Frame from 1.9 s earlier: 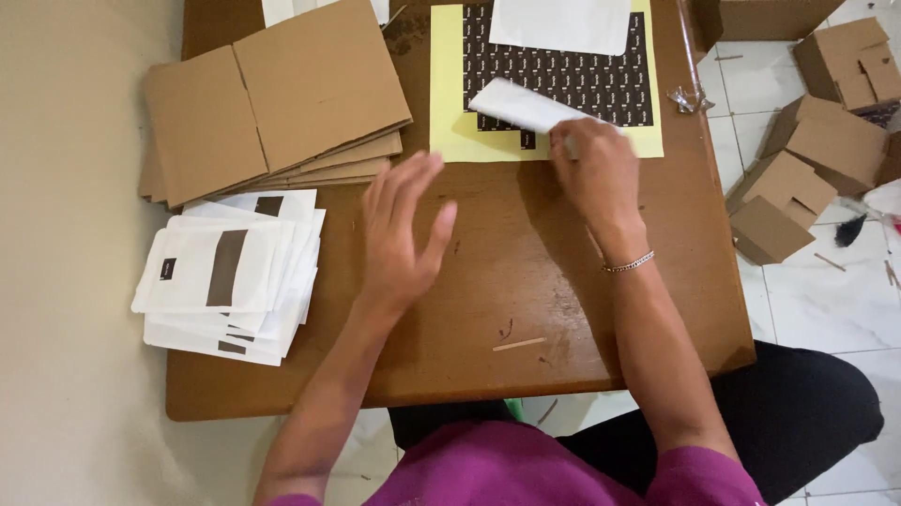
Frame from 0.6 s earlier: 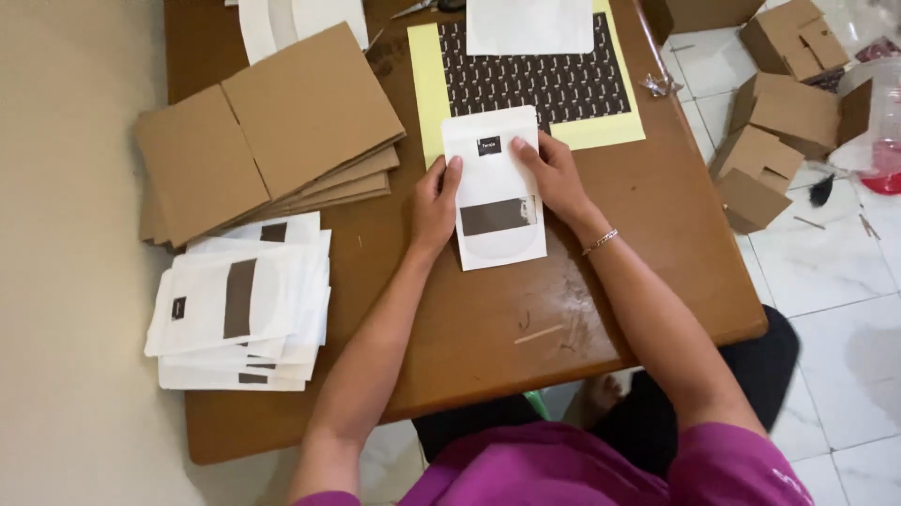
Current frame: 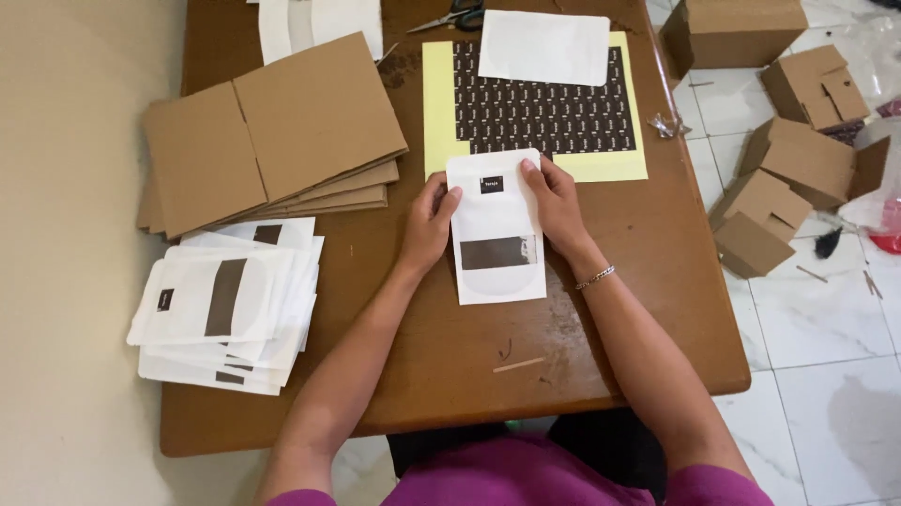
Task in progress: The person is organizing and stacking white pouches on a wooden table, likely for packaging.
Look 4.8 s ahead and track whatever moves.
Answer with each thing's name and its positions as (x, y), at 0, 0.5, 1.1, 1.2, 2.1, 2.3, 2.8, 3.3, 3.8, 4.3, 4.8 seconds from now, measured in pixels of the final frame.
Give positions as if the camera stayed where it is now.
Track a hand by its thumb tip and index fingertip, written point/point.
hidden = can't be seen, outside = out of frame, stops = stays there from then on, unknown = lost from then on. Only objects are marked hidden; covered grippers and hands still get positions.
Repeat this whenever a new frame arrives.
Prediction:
white window pouch with black label: (497, 228) (488, 241) (484, 238) (485, 236) (480, 235) (483, 238) (481, 239) (479, 246) (473, 256) (474, 256) (471, 247)
left hand: (456, 188)/(461, 193) (442, 178)/(457, 195) (446, 184)/(459, 203) (449, 183)/(463, 199) (445, 176)/(463, 197) (442, 185)/(456, 206) (448, 181)/(459, 204) (463, 186)/(461, 212) (476, 199)/(465, 207) (479, 201)/(468, 203) (462, 188)/(460, 205)
right hand: (522, 161)/(513, 176) (509, 181)/(509, 200) (514, 180)/(512, 204) (516, 180)/(516, 204) (524, 177)/(514, 207) (525, 180)/(515, 208) (513, 184)/(516, 212) (503, 188)/(511, 218) (491, 196)/(502, 224) (492, 198)/(506, 223) (500, 190)/(504, 218)

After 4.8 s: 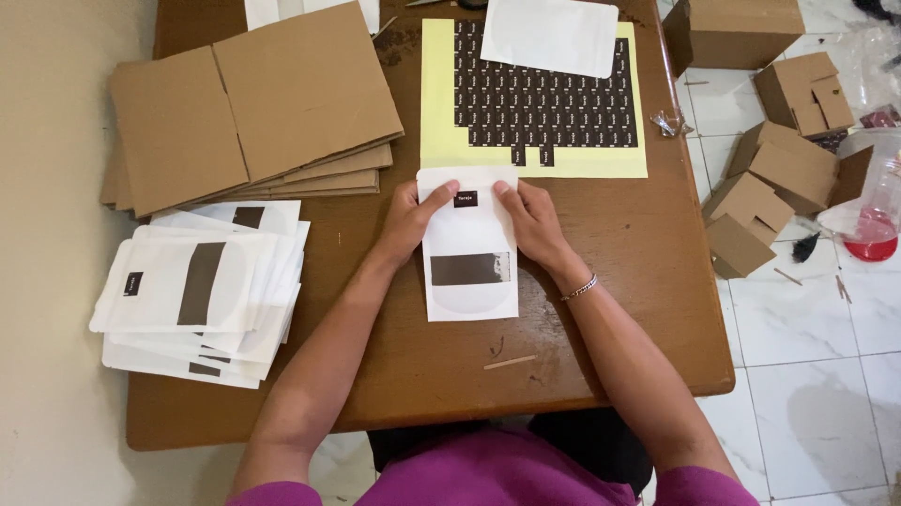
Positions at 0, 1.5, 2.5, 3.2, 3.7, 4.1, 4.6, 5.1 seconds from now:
white window pouch with black label: (469, 243) (472, 251) (472, 235) (471, 242) (476, 236) (476, 234) (480, 248) (487, 234)
left hand: (464, 181)/(460, 200) (474, 186)/(464, 209) (455, 173)/(458, 189) (458, 181)/(458, 204) (438, 171)/(450, 206) (421, 169)/(448, 197) (475, 192)/(466, 209) (453, 179)/(457, 188)
right hand: (500, 185)/(502, 214) (493, 187)/(494, 218) (499, 176)/(497, 206) (505, 181)/(499, 205) (515, 177)/(506, 198) (513, 174)/(503, 198) (494, 180)/(490, 183) (512, 169)/(505, 172)

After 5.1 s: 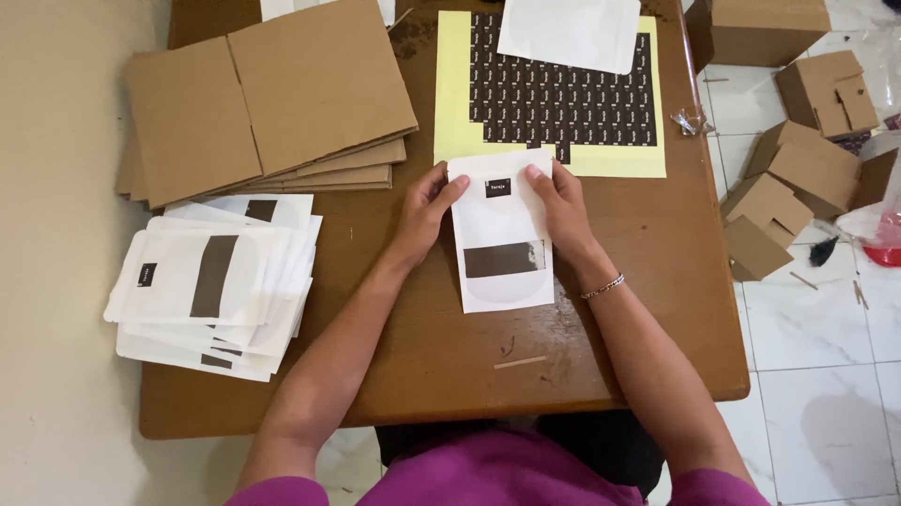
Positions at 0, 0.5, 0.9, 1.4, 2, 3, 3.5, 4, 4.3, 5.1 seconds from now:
white window pouch with black label: (503, 232) (492, 248) (498, 241) (497, 238) (482, 244) (489, 241) (488, 245) (492, 240) (492, 238) (493, 266)
left hand: (470, 176)/(474, 185) (478, 190)/(470, 215) (464, 177)/(458, 197) (453, 167)/(459, 189) (482, 175)/(472, 192) (485, 185)/(482, 190) (483, 188)/(476, 198) (479, 183)/(478, 183) (463, 179)/(472, 177) (494, 211)/(487, 174)
right hand: (529, 166)/(521, 169) (497, 181)/(509, 194) (494, 177)/(506, 195) (520, 173)/(521, 198) (515, 177)/(497, 184) (520, 171)/(515, 187) (501, 175)/(503, 191) (502, 171)/(512, 194) (502, 168)/(514, 191) (503, 200)/(505, 227)

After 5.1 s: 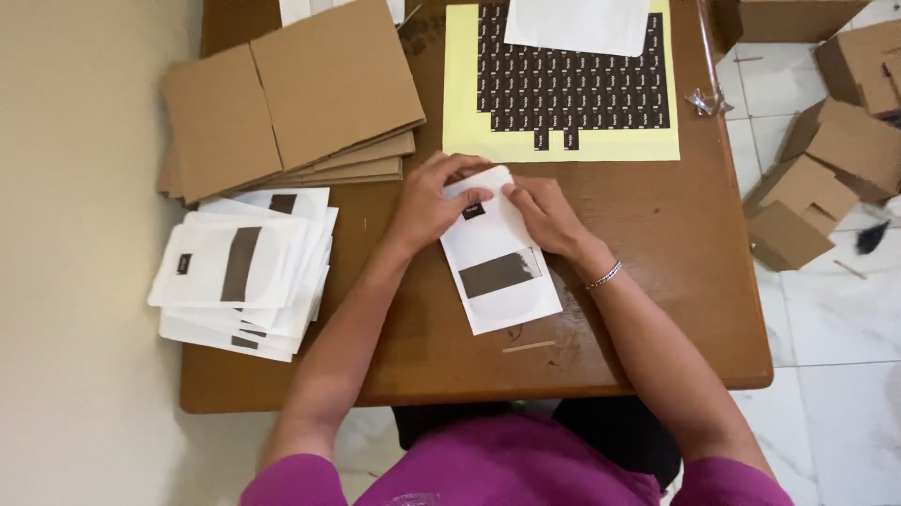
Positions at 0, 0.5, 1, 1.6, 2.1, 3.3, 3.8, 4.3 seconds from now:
white window pouch with black label: (497, 252) (513, 254) (508, 234) (504, 220) (500, 242) (496, 247) (491, 235) (489, 226)
left hand: (495, 197)/(487, 161) (509, 205)/(504, 154) (486, 191)/(484, 152) (472, 155)/(469, 149) (487, 171)/(487, 175) (496, 179)/(495, 181) (487, 170)/(486, 177) (491, 162)/(491, 179)
right hand: (506, 186)/(509, 214) (509, 182)/(523, 201) (524, 169)/(529, 184) (531, 165)/(535, 128) (512, 184)/(521, 167) (514, 192)/(515, 179) (520, 187)/(522, 176) (517, 174)/(528, 180)

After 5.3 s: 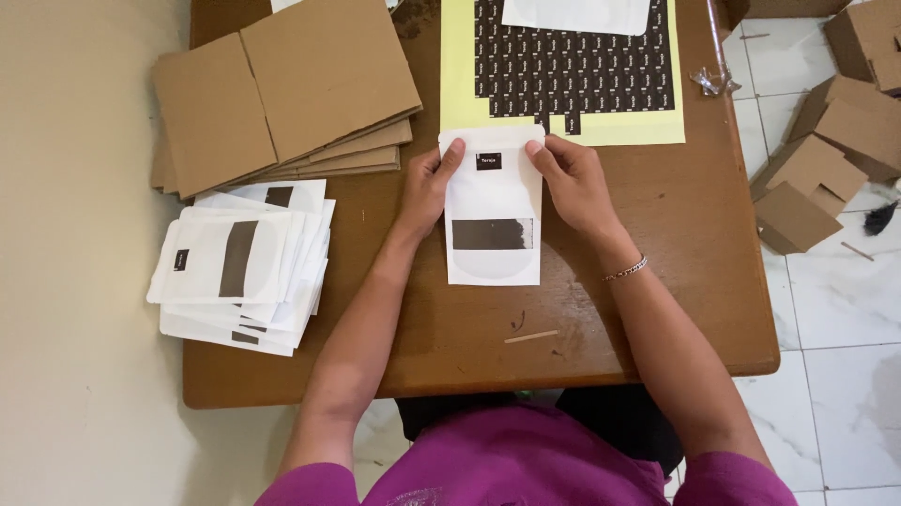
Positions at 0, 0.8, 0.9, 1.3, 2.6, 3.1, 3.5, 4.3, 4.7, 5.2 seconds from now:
white window pouch with black label: (493, 207) (501, 204) (501, 203) (499, 204) (500, 212) (501, 221) (508, 247) (524, 261) (542, 241) (546, 221)
left hand: (457, 147)/(466, 168) (451, 147)/(459, 179) (451, 148)/(460, 180) (444, 145)/(455, 181) (453, 149)/(457, 181) (493, 163)/(485, 175) (498, 186)/(502, 152) (511, 201)/(502, 209) (497, 199)/(488, 207) (491, 187)/(483, 197)
right hand: (539, 148)/(527, 157) (543, 144)/(532, 157) (544, 142)/(532, 159) (541, 141)/(531, 163) (530, 149)/(526, 167) (525, 155)/(531, 166) (500, 182)/(512, 183) (511, 184)/(526, 208) (537, 167)/(548, 185) (554, 141)/(569, 176)

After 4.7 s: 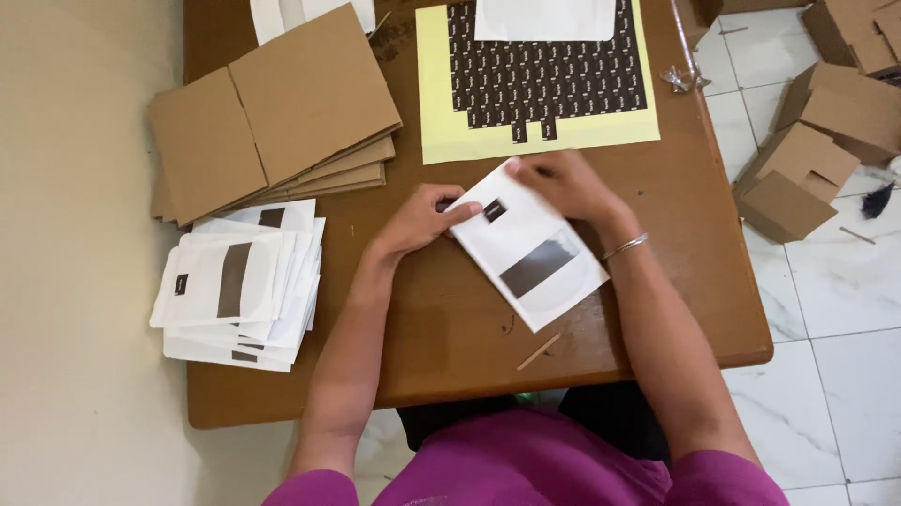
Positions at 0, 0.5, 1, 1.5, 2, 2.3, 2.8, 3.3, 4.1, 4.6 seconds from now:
white window pouch with black label: (524, 246) (528, 226) (465, 241) (473, 256) (472, 272) (468, 264) (464, 238) (466, 235) (465, 236) (461, 223)
left hand: (476, 208)/(470, 216) (471, 197)/(465, 207) (449, 170)/(449, 184) (467, 189)/(466, 196) (475, 198)/(470, 210) (474, 194)/(468, 203) (453, 167)/(452, 182) (453, 168)/(453, 177) (455, 170)/(458, 176) (439, 157)/(444, 164)
right hand: (514, 175)/(526, 192) (530, 149)/(547, 181) (506, 198)/(509, 204) (505, 203)/(503, 201) (483, 213)/(486, 215) (481, 207)/(485, 212) (498, 198)/(503, 206) (504, 183)/(501, 178) (493, 187)/(495, 192) (498, 180)/(495, 183)

